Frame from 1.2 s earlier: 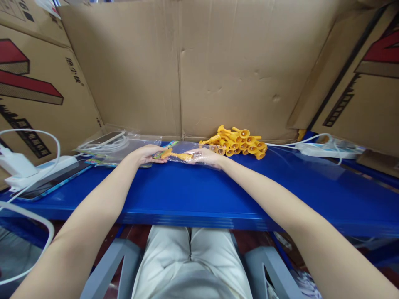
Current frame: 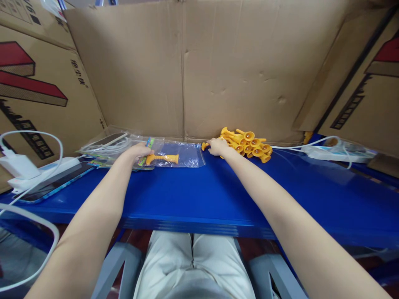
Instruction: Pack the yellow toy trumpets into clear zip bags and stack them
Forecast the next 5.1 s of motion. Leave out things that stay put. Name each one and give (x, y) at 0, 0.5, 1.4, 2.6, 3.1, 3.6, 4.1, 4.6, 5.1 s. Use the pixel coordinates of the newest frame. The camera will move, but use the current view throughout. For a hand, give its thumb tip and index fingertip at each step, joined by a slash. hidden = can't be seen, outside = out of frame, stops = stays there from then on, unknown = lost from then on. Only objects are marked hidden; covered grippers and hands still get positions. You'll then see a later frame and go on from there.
clear zip bag with colorful header: (174, 154) (174, 155) (178, 156) (179, 160) (180, 160) (186, 162) (187, 162) (187, 162) (186, 158)
yellow toy trumpet: (163, 158) (163, 160) (170, 160) (173, 164) (174, 164) (179, 167) (180, 166) (181, 166) (178, 164)
yellow toy trumpet: (208, 145) (208, 148) (202, 156) (187, 158) (191, 157) (189, 158) (188, 156) (187, 156) (183, 154)
left hand: (153, 153)/(153, 151) (156, 155)/(152, 143) (168, 154)/(169, 150) (172, 155)/(173, 150) (174, 154)/(173, 150) (182, 157)/(180, 151) (182, 156)/(180, 151) (182, 156)/(180, 152) (178, 154)/(176, 150)
right hand: (210, 149)/(207, 145) (211, 145)/(210, 145) (205, 160)/(203, 157) (191, 161)/(189, 158) (198, 162)/(197, 162) (188, 160)/(189, 158) (192, 157)/(192, 151) (193, 160)/(189, 154) (219, 149)/(221, 150)

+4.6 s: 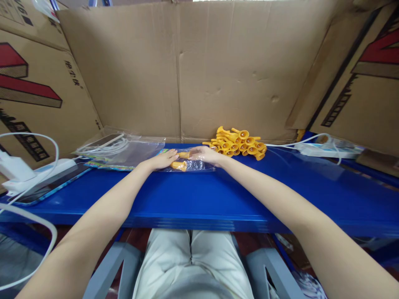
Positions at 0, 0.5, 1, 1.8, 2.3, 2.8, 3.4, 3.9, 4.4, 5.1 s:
yellow toy trumpet: hidden hidden (222, 136) (211, 153) (207, 159) (204, 154) (197, 155) (189, 154) stops
left hand: (179, 155)/(177, 151) (175, 154)/(173, 150) (172, 153)/(170, 149) (172, 154)/(170, 149) (172, 152)/(171, 150) (176, 152)/(178, 153) stops
right hand: (190, 159)/(186, 154) (215, 148)/(217, 148) (223, 141)/(220, 134) (204, 157)/(200, 152) (216, 164)/(215, 162) (213, 155)/(211, 155) (198, 159)/(195, 154) (194, 163)/(190, 155) (214, 151)/(209, 145) (216, 148)/(210, 148)

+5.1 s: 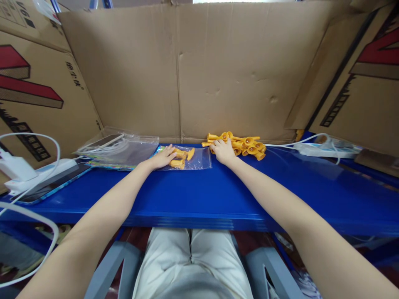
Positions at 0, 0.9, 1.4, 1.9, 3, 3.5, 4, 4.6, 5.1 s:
yellow toy trumpet: hidden hidden (221, 134) (209, 144) (200, 159) (192, 164) (192, 162) (193, 160) (193, 158)
right hand: (215, 148)/(210, 148) (217, 147)/(215, 148) (225, 133)/(225, 134) (211, 143)/(210, 143) (195, 160)/(194, 161) (199, 161)/(194, 160) (222, 151)/(219, 150) (223, 153)/(220, 150) (224, 154)/(222, 149)

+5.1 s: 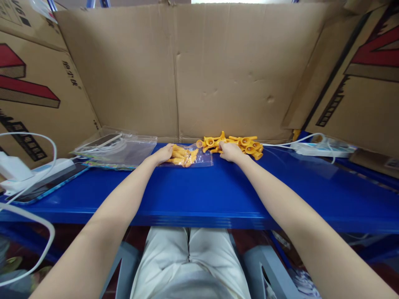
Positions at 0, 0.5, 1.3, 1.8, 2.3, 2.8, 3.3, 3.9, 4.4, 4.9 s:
clear zip bag with colorful header: (185, 155) (185, 156) (184, 156) (184, 157) (183, 157) (182, 157) (177, 159) (185, 164) (187, 167) (190, 170)
yellow toy trumpet: hidden (225, 134) (202, 149) (190, 154) (187, 155) (186, 154) hidden hidden hidden hidden
right hand: (222, 154)/(220, 149) (220, 142)/(220, 134) (209, 145)/(205, 149) (198, 148)/(202, 162) (198, 158)/(202, 164) (196, 156)/(200, 163) (197, 157)/(200, 160) (206, 150)/(210, 154) (209, 153)/(209, 154) (207, 150)/(207, 149)

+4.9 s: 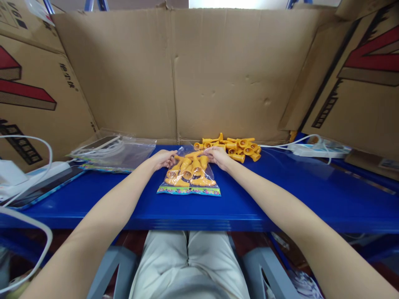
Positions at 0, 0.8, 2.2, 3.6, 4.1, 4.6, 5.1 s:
clear zip bag with colorful header: (189, 172) (188, 174) (188, 178) (280, 148) (278, 150) stops
left hand: (177, 152)/(177, 156) (174, 152)/(175, 151) (175, 150)/(180, 153) (171, 147)/(176, 144) stops
right hand: (205, 152)/(205, 151) (207, 152)/(205, 151) (202, 156)/(202, 157) (268, 147)/(285, 142) (261, 151)/(267, 149) (260, 148)/(260, 145) (258, 149)/(259, 147)

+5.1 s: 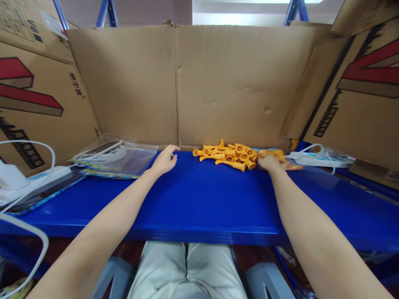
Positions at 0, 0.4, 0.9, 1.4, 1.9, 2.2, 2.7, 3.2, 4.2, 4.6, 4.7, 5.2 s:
clear zip bag with colorful header: (125, 159) (125, 159) (125, 159) (125, 159) (123, 159) (123, 160) (123, 158) (122, 155) (165, 159) (166, 158) (166, 158) (167, 161)
yellow toy trumpet: (231, 164) (231, 164) (231, 164) (231, 164) (231, 164) (231, 164) (231, 164) (231, 163) (228, 163) (226, 165) (222, 165) (200, 162)
left hand: (175, 156)/(180, 151) (175, 156)/(180, 152) (176, 157)/(181, 156) (151, 162)/(147, 155) (150, 161)/(145, 158) (151, 160)/(146, 158) (146, 161)/(146, 156) (142, 148)/(144, 145) (173, 165)/(173, 160) (175, 164)/(174, 165) (175, 163)/(172, 168) (173, 161)/(169, 168)
right hand: (260, 157)/(260, 155) (266, 157)/(267, 153) (265, 157)/(266, 156) (253, 144)/(250, 140) (233, 147)/(229, 147) (230, 151)/(226, 152) (228, 158)/(228, 162) (230, 161)/(230, 164) (230, 165)/(228, 161) (225, 166)/(225, 168) (220, 165)/(220, 167) (200, 165)/(200, 164)

